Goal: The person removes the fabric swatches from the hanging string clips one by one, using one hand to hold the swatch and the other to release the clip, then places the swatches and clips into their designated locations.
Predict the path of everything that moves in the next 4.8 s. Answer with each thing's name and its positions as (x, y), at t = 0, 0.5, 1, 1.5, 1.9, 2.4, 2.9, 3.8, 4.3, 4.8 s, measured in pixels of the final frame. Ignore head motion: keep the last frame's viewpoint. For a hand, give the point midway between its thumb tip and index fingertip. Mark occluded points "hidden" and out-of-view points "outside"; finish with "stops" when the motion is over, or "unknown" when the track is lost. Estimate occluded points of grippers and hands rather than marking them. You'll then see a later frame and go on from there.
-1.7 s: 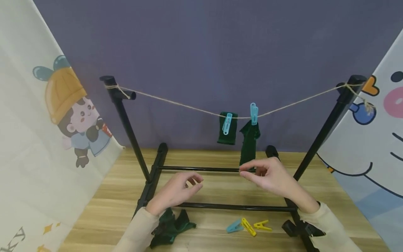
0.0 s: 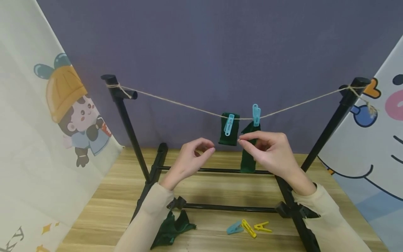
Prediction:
dark green fabric swatch: (229, 133) (229, 133) (229, 133) (230, 135) (227, 137) (224, 142) (224, 142) (221, 145) (220, 147) (218, 149)
light blue clothespin: (229, 125) (229, 125) (229, 125) (229, 125) (232, 124) (233, 118) (233, 119) (241, 113) (242, 113) (245, 117)
left hand: (216, 149) (217, 135) (222, 121) (227, 122) (226, 133) (224, 138) (224, 138) (222, 138) (221, 139) (219, 142)
right hand: (243, 143) (241, 134) (239, 125) (238, 119) (237, 112) (238, 116) (239, 117) (247, 112) (250, 112) (252, 115)

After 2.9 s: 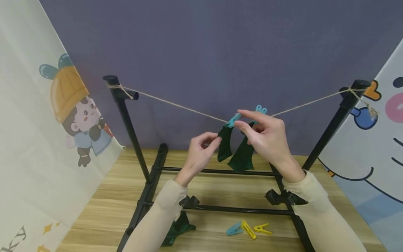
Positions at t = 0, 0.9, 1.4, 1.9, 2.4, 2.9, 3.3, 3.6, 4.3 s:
dark green fabric swatch: (224, 143) (221, 146) (220, 147) (218, 150) (214, 155) (211, 159) (210, 163) (209, 166) (206, 171)
light blue clothespin: (234, 120) (241, 114) (242, 114) (245, 118) (242, 126) (242, 133) (242, 141) (242, 146) (242, 152)
left hand: (224, 139) (222, 139) (221, 140) (219, 142) (215, 148) (213, 153) (212, 157) (211, 160) (208, 165)
right hand: (239, 118) (247, 113) (250, 113) (252, 116) (249, 125) (249, 133) (250, 141) (250, 146) (249, 152)

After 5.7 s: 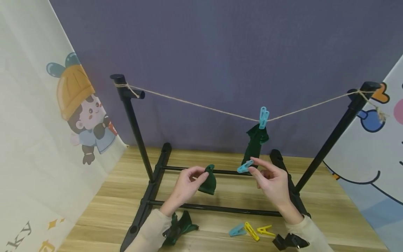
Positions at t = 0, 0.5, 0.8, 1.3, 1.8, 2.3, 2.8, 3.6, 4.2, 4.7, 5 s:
dark green fabric swatch: (208, 181) (209, 186) (207, 190) (202, 194) (194, 202) (187, 205) (183, 212) (177, 224) stops
light blue clothespin: (246, 167) (249, 172) (253, 175) (255, 179) (255, 189) (254, 196) (253, 206) (250, 216) (254, 226) stops
left hand: (210, 175) (210, 179) (209, 183) (206, 185) (200, 191) (192, 194) (189, 199) (182, 219) (181, 218) (181, 209) (183, 205)
right hand: (254, 166) (258, 171) (261, 174) (263, 179) (263, 187) (260, 193) (257, 203) (257, 217) (259, 220) (259, 215) (260, 209)

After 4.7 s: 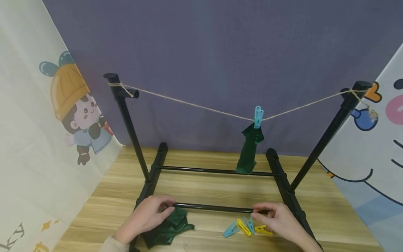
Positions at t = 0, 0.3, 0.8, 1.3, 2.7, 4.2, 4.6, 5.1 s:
left hand: (177, 209) (179, 205) (183, 201) (189, 196) (205, 178) (212, 151) (222, 145) (233, 138)
right hand: (255, 213) (255, 208) (257, 202) (257, 193) (263, 164) (270, 128) (268, 122) (268, 112)

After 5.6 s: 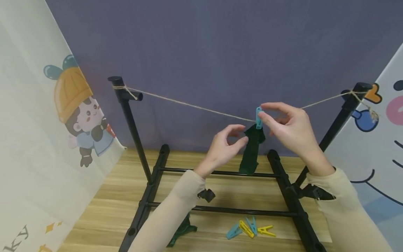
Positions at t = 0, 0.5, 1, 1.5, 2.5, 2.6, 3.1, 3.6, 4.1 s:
dark green fabric swatch: (251, 150) (253, 154) (256, 155) (251, 152) (237, 156) (237, 157) (234, 159) (233, 164) (232, 170)
light blue clothespin: (259, 118) (261, 121) (261, 123) (261, 120) (266, 112) (266, 113) (265, 117) (265, 128) (265, 139)
left hand: (248, 133) (256, 138) (256, 139) (254, 136) (241, 140) (240, 141) (237, 143) (236, 148) (234, 155)
right hand: (263, 110) (266, 112) (265, 117) (267, 115) (275, 108) (275, 109) (273, 115) (273, 127) (274, 138)

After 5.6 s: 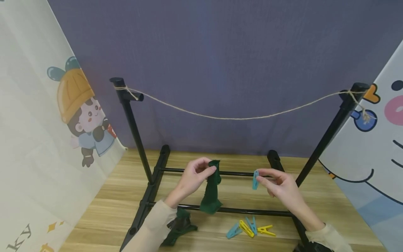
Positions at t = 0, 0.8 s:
dark green fabric swatch: (212, 187) (202, 199)
light blue clothespin: (255, 180) (254, 195)
left hand: (217, 169) (207, 178)
right hand: (260, 176) (257, 191)

